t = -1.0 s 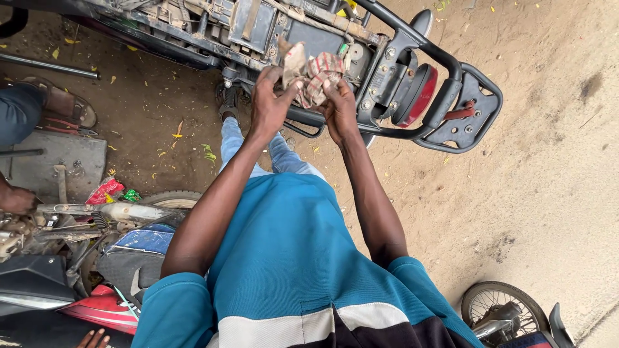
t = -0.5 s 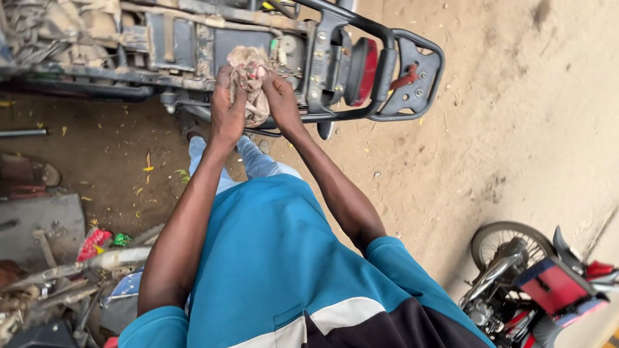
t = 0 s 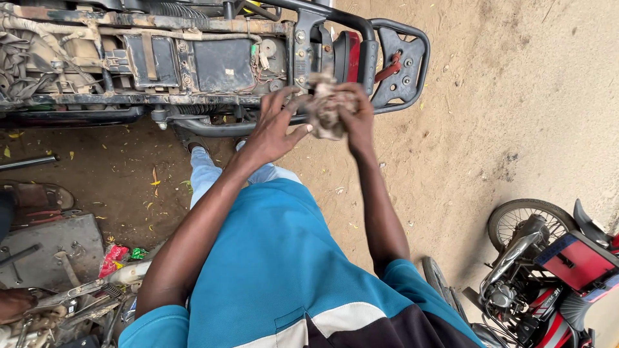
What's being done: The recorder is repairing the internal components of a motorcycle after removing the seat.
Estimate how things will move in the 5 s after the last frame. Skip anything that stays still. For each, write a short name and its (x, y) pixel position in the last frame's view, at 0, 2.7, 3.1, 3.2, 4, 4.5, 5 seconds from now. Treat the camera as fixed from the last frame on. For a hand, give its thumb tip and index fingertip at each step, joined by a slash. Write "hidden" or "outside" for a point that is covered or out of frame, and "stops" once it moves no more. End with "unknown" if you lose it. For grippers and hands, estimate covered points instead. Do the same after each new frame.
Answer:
dirty red-checked rag: (327, 108) (419, 74) (423, 69) (431, 56) (423, 77) (438, 73) (438, 73)
right hand: (338, 109)/(340, 89) (441, 72)/(440, 58) (430, 77)/(430, 64) (425, 77)/(428, 64) (423, 85)/(432, 68) (460, 51)/(461, 39) (464, 55)/(460, 46)

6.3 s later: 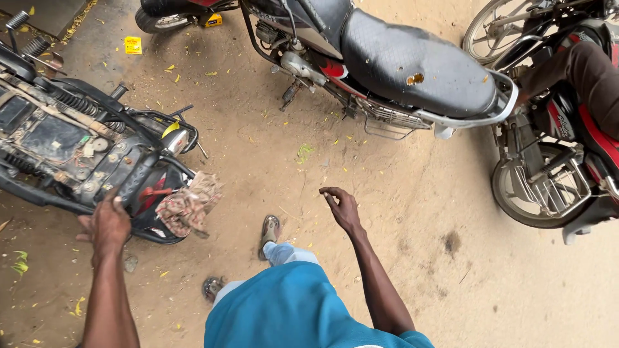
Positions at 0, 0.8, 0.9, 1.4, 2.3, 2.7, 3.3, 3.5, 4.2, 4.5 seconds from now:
left hand: (121, 200)/(120, 192) (130, 224)/(125, 218) (125, 226)/(120, 220) (111, 128)/(106, 128) outside outside outside outside outside outside
right hand: (325, 194)/(321, 190) (339, 120)/(334, 119) (335, 96)/(330, 95) outside outside outside outside outside outside outside

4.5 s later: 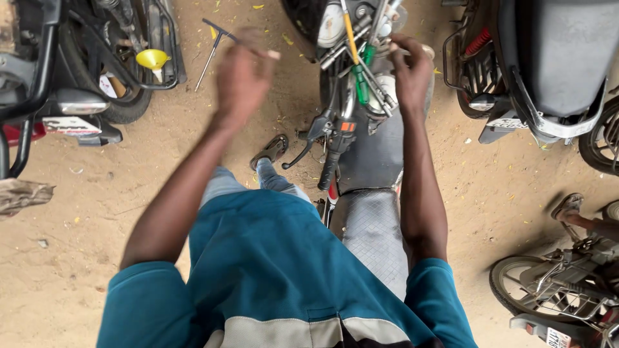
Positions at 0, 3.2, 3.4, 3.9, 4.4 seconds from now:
T-handle socket wrench: (209, 60) outside outside outside outside
left hand: (266, 58)/(258, 47) outside (17, 54)/outside (56, 61)/(50, 68) (85, 48)/(73, 33)
right hand: (396, 49)/(392, 39) outside outside outside (218, 46)/(215, 38)

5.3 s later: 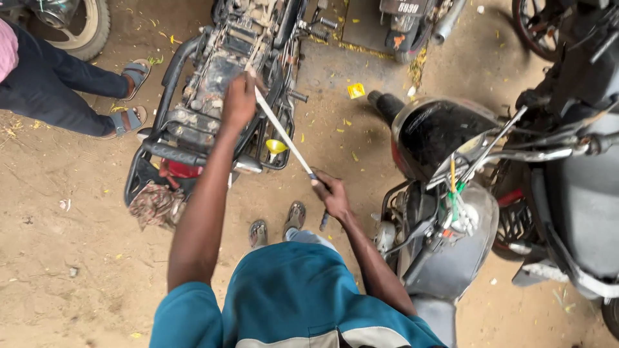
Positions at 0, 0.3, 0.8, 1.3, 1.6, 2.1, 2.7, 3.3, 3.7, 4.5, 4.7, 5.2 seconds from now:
T-handle socket wrench: (283, 135) (264, 141) (273, 126) (258, 135) (257, 162) (212, 278) (213, 282) (158, 248) (76, 164) (196, 95) (219, 90) (227, 79)
left hand: (249, 74)/(260, 84) (206, 95)/(204, 89) (193, 104)/(185, 103) (188, 101)/(171, 99) (218, 147)/(228, 148) outside (145, 291)/(118, 286) (104, 178)/(105, 168) (67, 43)/(72, 75) (228, 29)/(230, 49) (251, 18)/(255, 37) (258, 29)/(259, 35)
right hand: (316, 181)/(315, 168) (317, 165)/(297, 163) (355, 131)/(339, 135) (331, 149)/(320, 151) (302, 169)/(290, 171) (262, 208)/(240, 206) (257, 259)/(246, 257) (206, 317)/(211, 294) (62, 241)/(102, 219) (153, 154)/(189, 148) (184, 150)/(210, 142) (197, 133)/(205, 126)

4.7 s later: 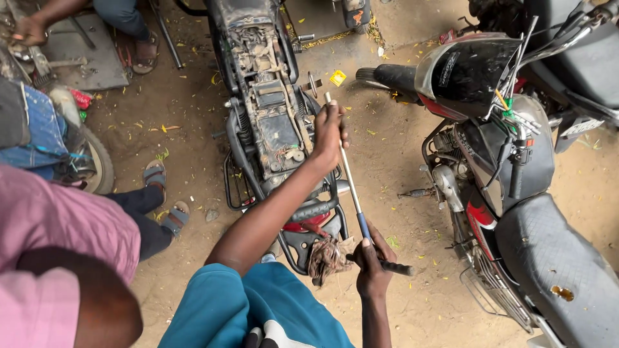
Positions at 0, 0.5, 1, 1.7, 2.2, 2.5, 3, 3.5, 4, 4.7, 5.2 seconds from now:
T-handle socket wrench: (348, 176) (321, 161) (291, 174) (291, 135) (280, 139) (284, 137) (229, 114) (151, 57) (238, 95) (260, 70) (260, 70)
left hand: (332, 103)/(343, 115) (306, 104)/(309, 108) (290, 164)/(286, 166) (267, 86)/(272, 82) (264, 96)/(261, 89) (269, 97)/(264, 92) (180, 24)/(179, 30) outside (237, 77)/(241, 76) (246, 71)/(263, 72) (250, 79)/(267, 83)
right hand: (364, 241)/(367, 221) (346, 220)/(342, 210) (294, 184)/(288, 184) (302, 173)/(294, 170) (295, 172)/(286, 171) (313, 169)/(305, 163) (283, 156)/(269, 153) (243, 123)/(220, 114) (240, 99)/(244, 101) (242, 52)/(252, 51) (242, 42)/(253, 39)

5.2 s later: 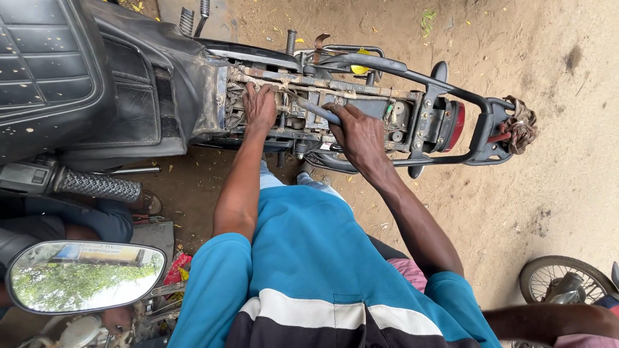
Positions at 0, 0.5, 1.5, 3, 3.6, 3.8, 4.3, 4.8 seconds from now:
T-handle socket wrench: (302, 102) (298, 95) (292, 96) (283, 77) stops
left hand: (262, 110)/(274, 90) (267, 108)/(276, 92) (273, 100)/(277, 88) (271, 96)/(272, 88) (271, 96)/(274, 87) (271, 95)/(275, 88) stops
right hand: (330, 124)/(327, 106) (328, 119)/(324, 100) (320, 113)/(317, 90) (316, 80)/(322, 71) (318, 86)/(326, 79) (316, 84)/(325, 78) (313, 84)/(323, 80) (310, 79)/(316, 75)

